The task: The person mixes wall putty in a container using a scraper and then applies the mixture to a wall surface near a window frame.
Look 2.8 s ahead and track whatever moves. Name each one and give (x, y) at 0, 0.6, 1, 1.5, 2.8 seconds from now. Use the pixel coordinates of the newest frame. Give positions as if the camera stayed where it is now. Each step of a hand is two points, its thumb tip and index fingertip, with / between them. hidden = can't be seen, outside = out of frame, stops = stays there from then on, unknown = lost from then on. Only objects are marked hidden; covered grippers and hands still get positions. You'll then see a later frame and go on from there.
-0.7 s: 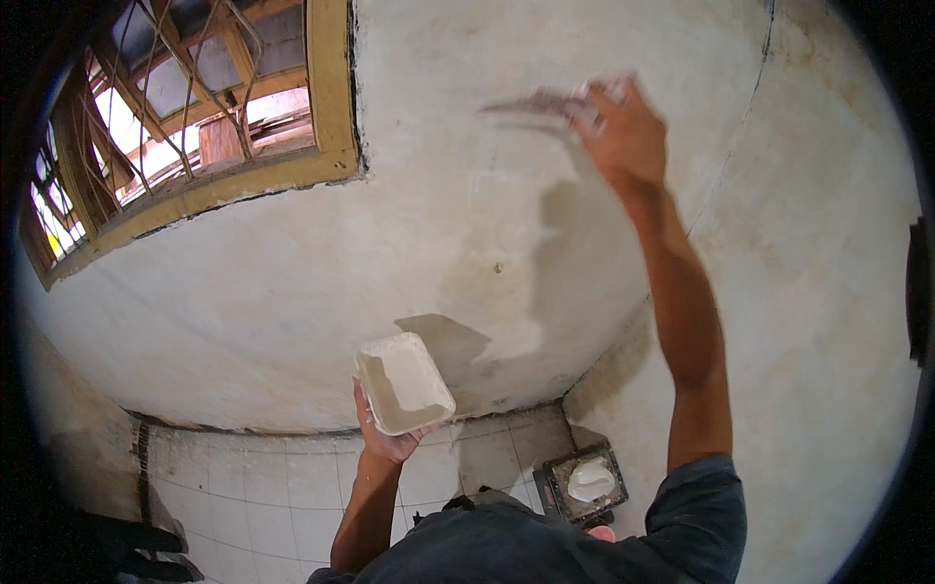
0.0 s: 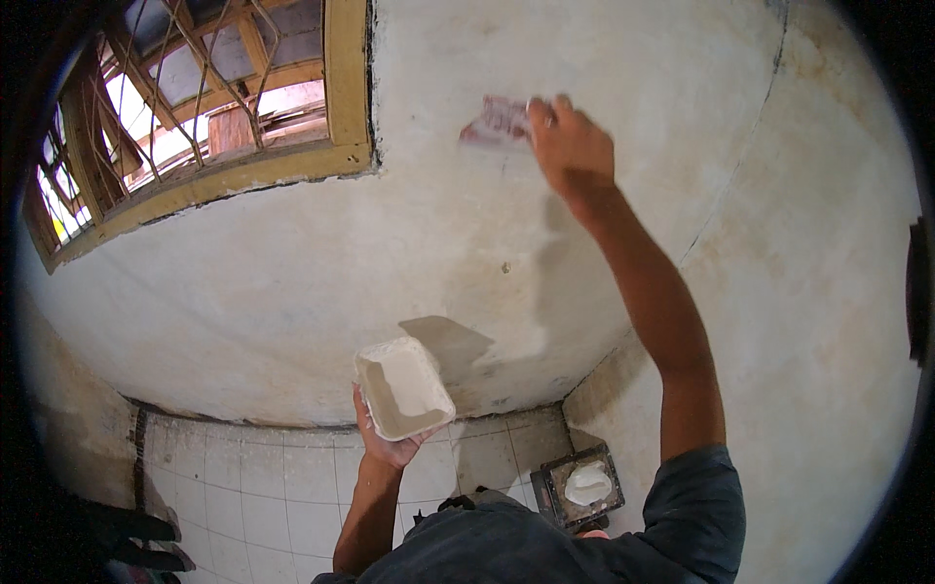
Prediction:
flat putty scraper: (501, 123) (496, 197) (492, 95) (504, 179) (559, 183)
left hand: (353, 385)/(400, 363) (354, 382)/(404, 362) (349, 388)/(395, 366) (358, 379)/(405, 359) (454, 417)/(398, 360)
right hand: (544, 125)/(543, 112) (533, 199)/(532, 190) (528, 94)/(537, 84) (526, 184)/(544, 169) (580, 193)/(593, 199)

